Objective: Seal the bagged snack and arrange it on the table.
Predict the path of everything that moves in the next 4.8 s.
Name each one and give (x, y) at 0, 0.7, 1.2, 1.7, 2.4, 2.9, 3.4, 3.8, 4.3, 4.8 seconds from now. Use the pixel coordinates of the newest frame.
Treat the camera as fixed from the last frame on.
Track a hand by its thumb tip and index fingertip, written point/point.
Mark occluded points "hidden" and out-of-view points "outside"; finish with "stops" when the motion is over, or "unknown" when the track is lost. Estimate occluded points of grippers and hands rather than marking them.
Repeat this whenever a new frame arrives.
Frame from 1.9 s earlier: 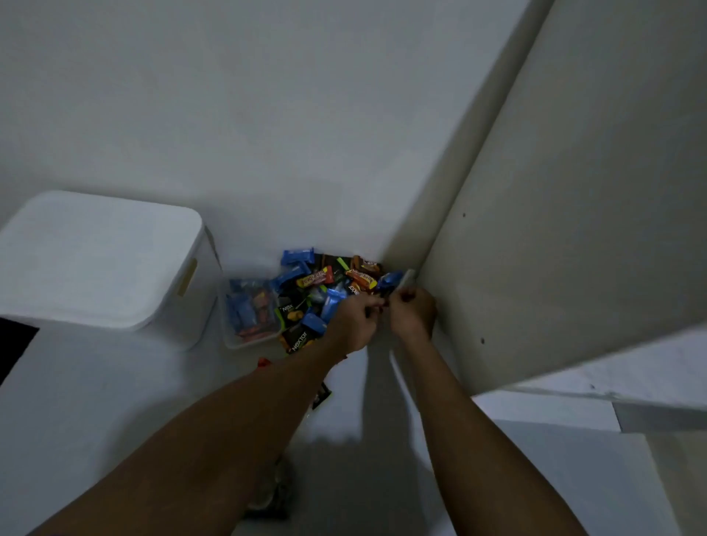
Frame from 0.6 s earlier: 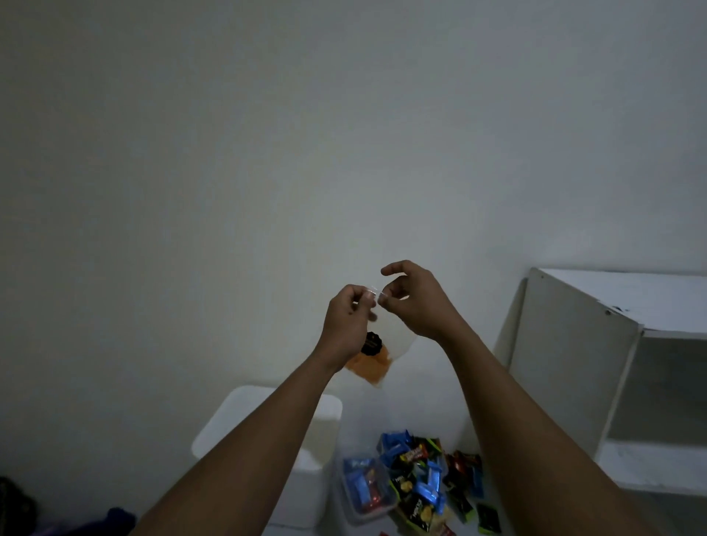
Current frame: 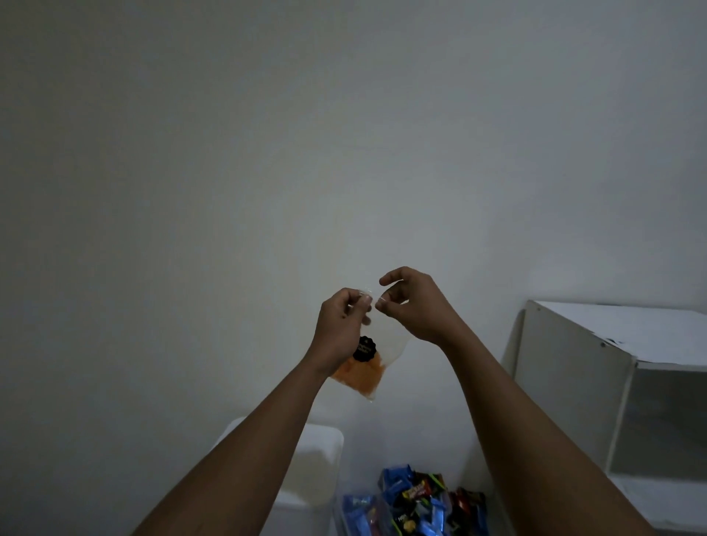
clear zip bag of orange snacks: (367, 349) (381, 345) (388, 339) (384, 336) (402, 348) (450, 443) outside outside outside outside
left hand: (365, 295)/(371, 301) (373, 291)/(376, 297) (375, 292)/(377, 297) (381, 291)/(382, 290) (376, 305)/(394, 312) (426, 414)/(418, 416) outside outside outside outside
right hand: (377, 301)/(381, 283) (412, 308)/(414, 302) (402, 293)/(397, 301) (392, 286)/(389, 288) (420, 299)/(412, 303) (448, 456)/(459, 450) outside outside outside outside

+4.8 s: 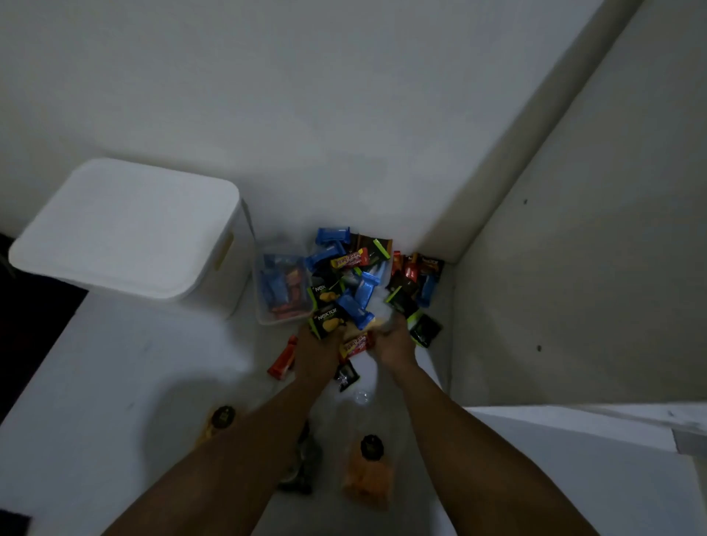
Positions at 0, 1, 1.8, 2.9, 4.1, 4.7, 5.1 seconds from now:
clear zip bag of yellow snack sticks: (362, 327) (371, 323) (304, 313) outside outside outside outside
left hand: (347, 330)/(330, 319) (344, 329)/(320, 332) (253, 239)/(259, 236) unknown
right hand: (370, 328)/(387, 309) (399, 322)/(394, 311) (363, 282)/(337, 271) unknown

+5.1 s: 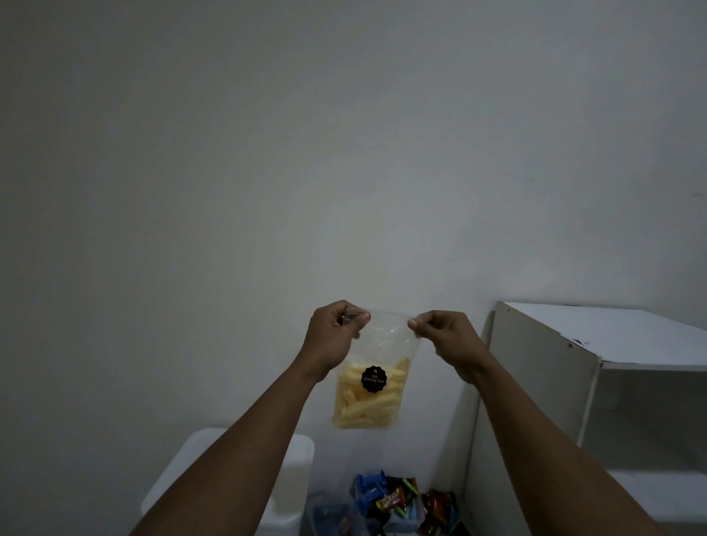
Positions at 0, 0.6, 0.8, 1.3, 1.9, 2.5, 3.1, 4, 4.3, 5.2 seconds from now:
clear zip bag of yellow snack sticks: (373, 375) (378, 387) (378, 389) (381, 384) (387, 382) (375, 378) (362, 388) (358, 391) (357, 395) (353, 404)
left hand: (366, 314)/(367, 318) (388, 330)/(384, 311) (390, 328)/(382, 298) (391, 320)/(386, 294) (379, 320)/(379, 297) (368, 321)/(364, 298) (376, 325)/(371, 302) (366, 332)/(366, 320) (365, 331)/(363, 321) (366, 352)/(365, 352)
right hand: (408, 320)/(411, 329) (396, 323)/(390, 326) (395, 323)/(393, 325) (398, 322)/(395, 329) (394, 320)/(393, 325) (397, 326)/(400, 332) (374, 326)/(378, 331) (392, 350)/(393, 362) (398, 359)/(405, 373) (387, 361)/(391, 372)

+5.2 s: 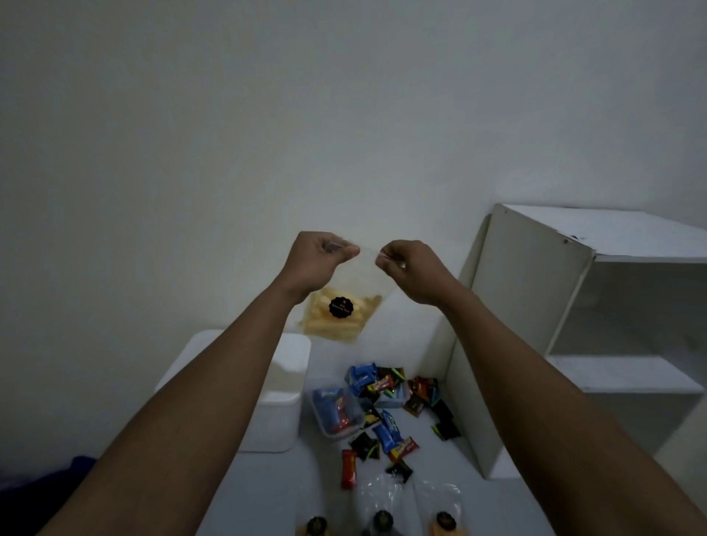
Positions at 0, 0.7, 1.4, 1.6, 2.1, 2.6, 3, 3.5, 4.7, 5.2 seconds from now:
clear zip bag of yellow snack sticks: (344, 298) (365, 313) (347, 296) (354, 305) (397, 362) (425, 426) (425, 443) (428, 428) (255, 487) (253, 496)
left hand: (356, 248)/(355, 249) (379, 264)/(378, 264) (337, 235)/(343, 236) (340, 247)/(348, 249) (392, 318)/(395, 321) (410, 408)/(406, 397) (412, 431)/(405, 412) (412, 437)/(400, 407) (249, 505)/(238, 506) (310, 512)/(309, 504)
right hand: (378, 258)/(381, 268) (384, 264)/(386, 267) (395, 265)/(398, 276) (406, 278)/(417, 294) (406, 336)/(402, 341) (420, 411)/(414, 412) (424, 440)/(415, 434) (437, 439)/(424, 425) (295, 485)/(289, 483) (331, 512)/(349, 503)

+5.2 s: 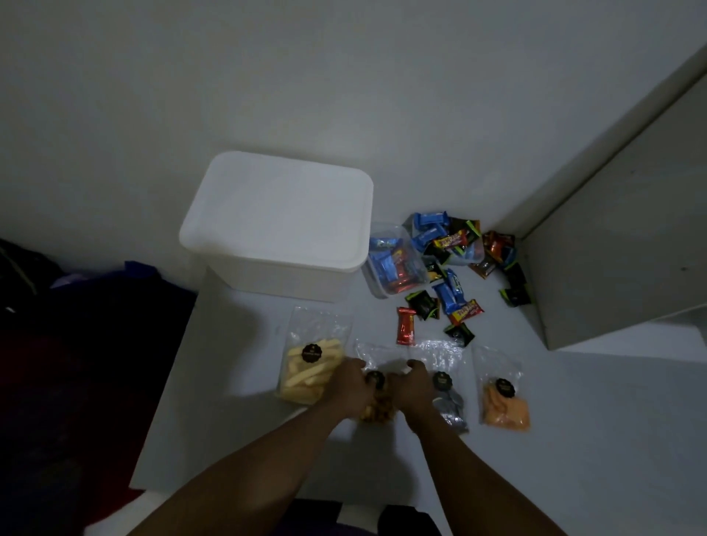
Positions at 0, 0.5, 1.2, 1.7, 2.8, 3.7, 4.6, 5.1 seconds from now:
clear zip bag of small golden-brown snacks: (377, 389) (397, 351) (408, 334) (400, 332) (392, 325) (371, 374) (375, 380) (375, 380)
clear zip bag of dark snacks: (445, 390) (445, 390) (445, 390) (445, 390) (445, 390) (445, 390) (446, 388) (447, 364)
left hand: (373, 377)/(369, 365) (400, 309)/(399, 319) (408, 309)/(411, 307) (400, 318)/(405, 309) (391, 320)/(397, 293) (385, 398)/(381, 396) (444, 356)/(441, 359) (451, 330)/(453, 327)
right hand: (391, 374)/(407, 363) (409, 336)/(402, 334) (410, 318)/(408, 315) (413, 314)/(411, 301) (404, 319)/(401, 301) (389, 383)/(397, 365) (460, 362)/(460, 353) (446, 357)/(449, 353)

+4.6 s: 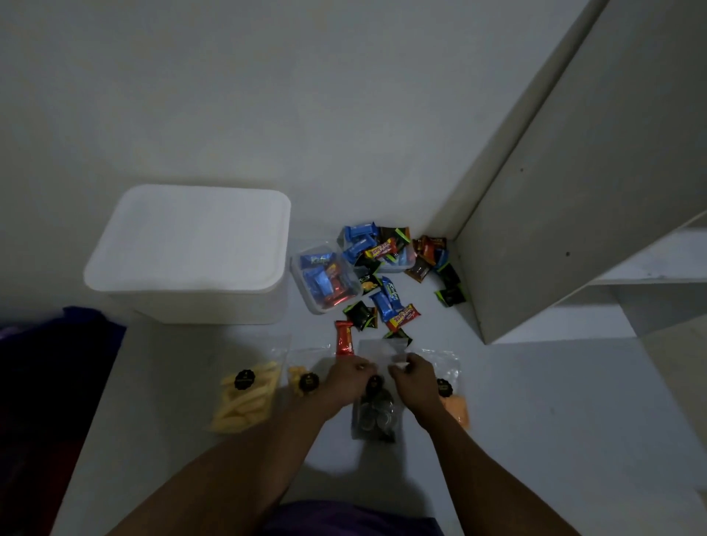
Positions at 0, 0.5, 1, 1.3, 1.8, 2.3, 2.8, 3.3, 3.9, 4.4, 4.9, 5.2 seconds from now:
clear zip bag of orange snacks: (449, 395) (449, 395) (449, 395) (449, 395) (449, 395) (449, 395) (449, 395) (447, 392) (492, 354) (500, 323) (491, 337) (490, 336)
clear zip bag of dark snacks: (377, 396) (361, 374) (358, 393) (358, 394) (353, 387) (353, 399) (360, 412) (388, 392) stops
left hand: (374, 364)/(374, 367) (369, 338)/(372, 334) (364, 373)/(368, 362) (368, 383)/(368, 366) (356, 372)/(356, 344) (359, 347)/(351, 333) (345, 436)/(342, 407) (415, 389)/(410, 371) (456, 318)/(456, 322) (455, 315)/(464, 312) (455, 331)/(460, 326) (450, 331)/(452, 325)
right hand: (392, 368)/(393, 358) (366, 365)/(369, 361) (375, 353)/(369, 366) (377, 351)/(371, 359) (362, 393)/(363, 362) (358, 397)/(365, 380) (380, 411)/(390, 391) (446, 379)/(444, 369) (472, 329)/(467, 325) (469, 306)/(457, 318) (463, 311)/(462, 316) (465, 324)/(459, 317)

